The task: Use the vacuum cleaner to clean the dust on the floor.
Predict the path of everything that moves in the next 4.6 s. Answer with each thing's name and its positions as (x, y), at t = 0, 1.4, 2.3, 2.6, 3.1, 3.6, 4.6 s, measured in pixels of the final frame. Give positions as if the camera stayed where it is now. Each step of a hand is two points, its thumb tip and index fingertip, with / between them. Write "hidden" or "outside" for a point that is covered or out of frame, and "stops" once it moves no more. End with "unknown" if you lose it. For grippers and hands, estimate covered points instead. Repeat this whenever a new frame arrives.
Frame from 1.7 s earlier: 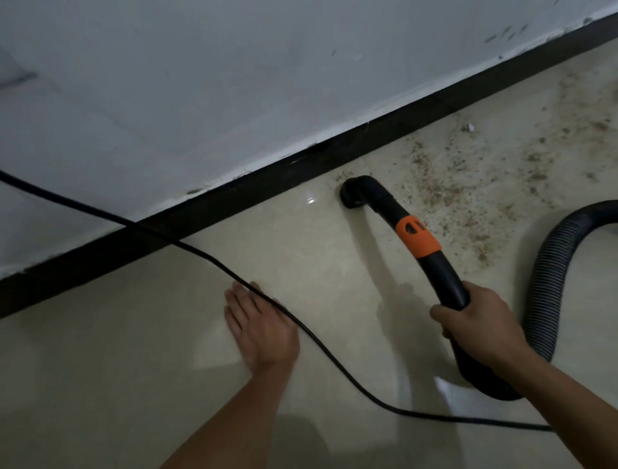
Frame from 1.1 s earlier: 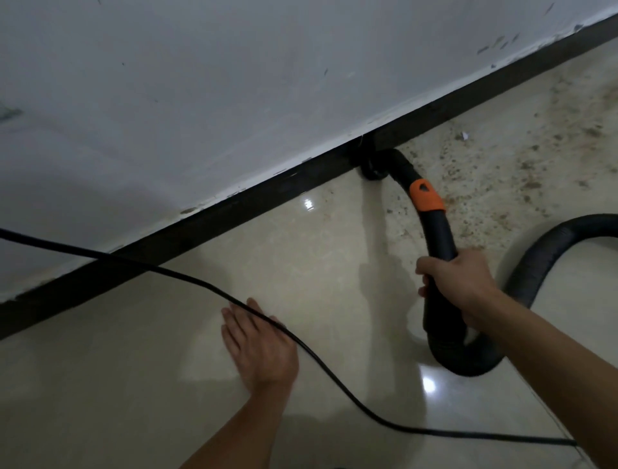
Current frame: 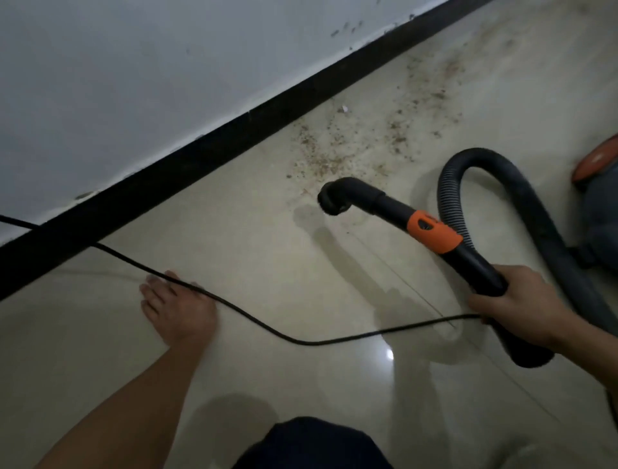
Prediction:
black and orange vacuum wand with hose: (435, 233) (522, 357) (396, 319) (380, 306) (442, 227) (416, 258) (396, 223)
left hand: (193, 293)/(169, 288) (266, 282)/(247, 273) (261, 274)/(249, 261) stops
right hand: (469, 305)/(474, 296) (576, 433)/(589, 426) (436, 355)/(451, 343) (421, 339)/(430, 328) (448, 292)/(460, 290) (441, 325)/(450, 319) (424, 275)/(433, 267)

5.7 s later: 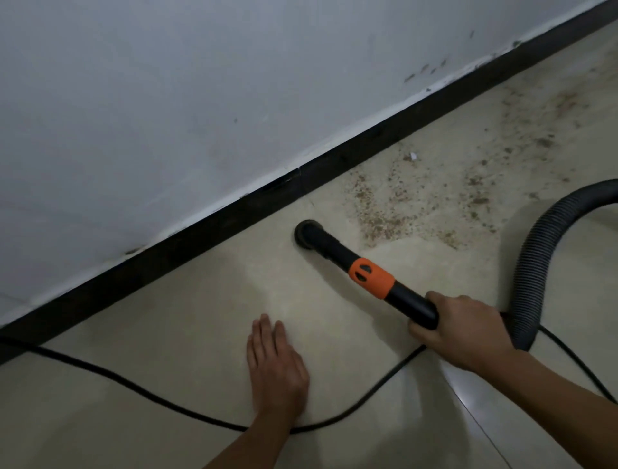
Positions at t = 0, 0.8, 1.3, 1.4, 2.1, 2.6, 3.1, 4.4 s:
black and orange vacuum wand with hose: (372, 278) (421, 309) (378, 221) (371, 213) (428, 317) (372, 238) (409, 308) (489, 284)
left hand: (289, 350)/(279, 331) (283, 305)/(274, 284) (274, 301)/(267, 287) (273, 301)/(266, 286) (270, 302)/(262, 288) (248, 311)/(245, 295) (247, 313)/(243, 297) (319, 294)/(314, 278)
right hand: (409, 321)/(426, 313) (435, 378)/(451, 377) (383, 282)/(395, 284) (374, 274)/(385, 276) (454, 404)/(469, 407) (377, 302)/(388, 298) (435, 388)/(445, 384) (482, 360)/(490, 357)

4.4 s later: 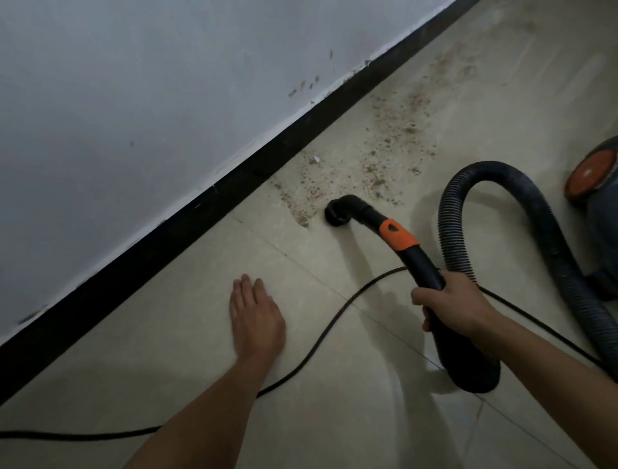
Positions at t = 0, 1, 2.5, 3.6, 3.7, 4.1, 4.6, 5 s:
black and orange vacuum wand with hose: (398, 235) (334, 207) (429, 257) (394, 212) (400, 200) (361, 190) (352, 157) (328, 184)
left hand: (264, 300)/(256, 288) (264, 300)/(256, 286) (278, 295)/(272, 274) (302, 271)/(287, 253) (302, 270)/(288, 253) (300, 270)/(286, 253) stops
right hand: (412, 299)/(418, 294) (349, 259)/(357, 255) (451, 324)/(459, 319) (412, 266)/(419, 266) (409, 256)/(415, 256) (372, 243)/(378, 240) (357, 206)/(364, 203) (351, 232)/(356, 230)

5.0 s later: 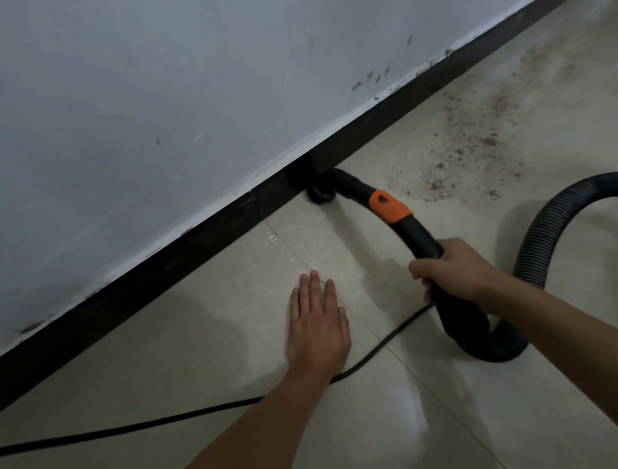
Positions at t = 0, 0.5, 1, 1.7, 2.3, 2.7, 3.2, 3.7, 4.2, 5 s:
black and orange vacuum wand with hose: (390, 207) (414, 206) (365, 244) (519, 232) (448, 191) (447, 151) (487, 224) outside (560, 206) (482, 170)
left hand: (338, 309)/(323, 284) (337, 308)/(323, 283) (335, 309)/(324, 286) (348, 273)/(339, 249) (335, 240)/(321, 230) stops
right hand: (412, 273)/(419, 271) (430, 272)/(438, 269) (395, 307)/(403, 298) (513, 305)/(527, 304) (453, 256)/(465, 254) (446, 207)/(453, 210) (503, 287)/(517, 285) (599, 317)/(610, 327) (534, 269)/(544, 276) (470, 227)/(480, 232)

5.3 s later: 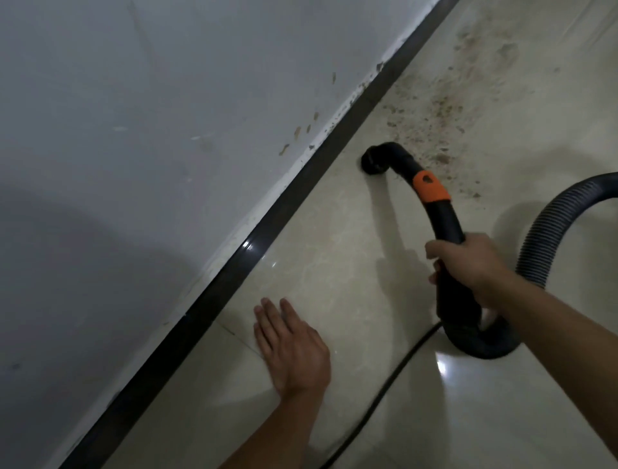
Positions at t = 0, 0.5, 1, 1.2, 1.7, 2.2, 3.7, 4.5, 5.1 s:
black and orange vacuum wand with hose: (432, 188) (437, 252) (602, 259) (551, 256) (536, 248) (493, 208) (483, 186) (438, 112) (435, 181)
left hand: (302, 328)/(283, 308) (298, 329)/(280, 309) (302, 331)/(284, 311) (327, 304)/(314, 280) (339, 262)/(320, 251) (348, 261)/(328, 255) (342, 234)/(328, 220) stops
right hand: (427, 254)/(434, 255) (458, 325)/(470, 325) (580, 331)/(591, 333) (533, 325)/(545, 328) (555, 322)/(570, 323) (492, 278)/(502, 278) (477, 247)/(485, 249) (420, 164)/(427, 166) (464, 239)/(473, 237)

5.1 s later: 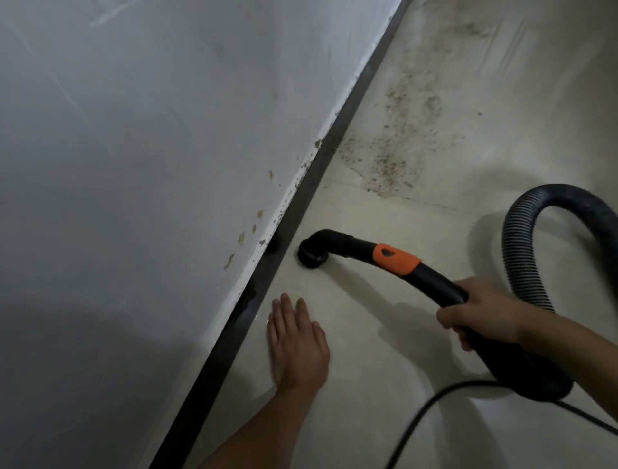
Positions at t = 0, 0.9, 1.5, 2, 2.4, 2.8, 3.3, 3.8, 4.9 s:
black and orange vacuum wand with hose: (397, 259) (385, 156) (452, 250) (388, 199) (430, 247) (460, 225) (416, 193) (471, 224) (419, 220)
left hand: (313, 324)/(298, 307) (313, 326)/(299, 308) (313, 326)/(299, 309) (315, 326)/(301, 309) (312, 326)/(297, 308) (331, 306)/(311, 291) (328, 309)/(310, 293) stops
right hand: (441, 321)/(449, 318) (383, 223)/(387, 221) (462, 320)/(473, 321) (392, 252)/(403, 248) (452, 310)/(463, 305) (465, 287)/(475, 287) (419, 245)/(430, 241) (479, 286)/(492, 285) (437, 276)/(446, 271)

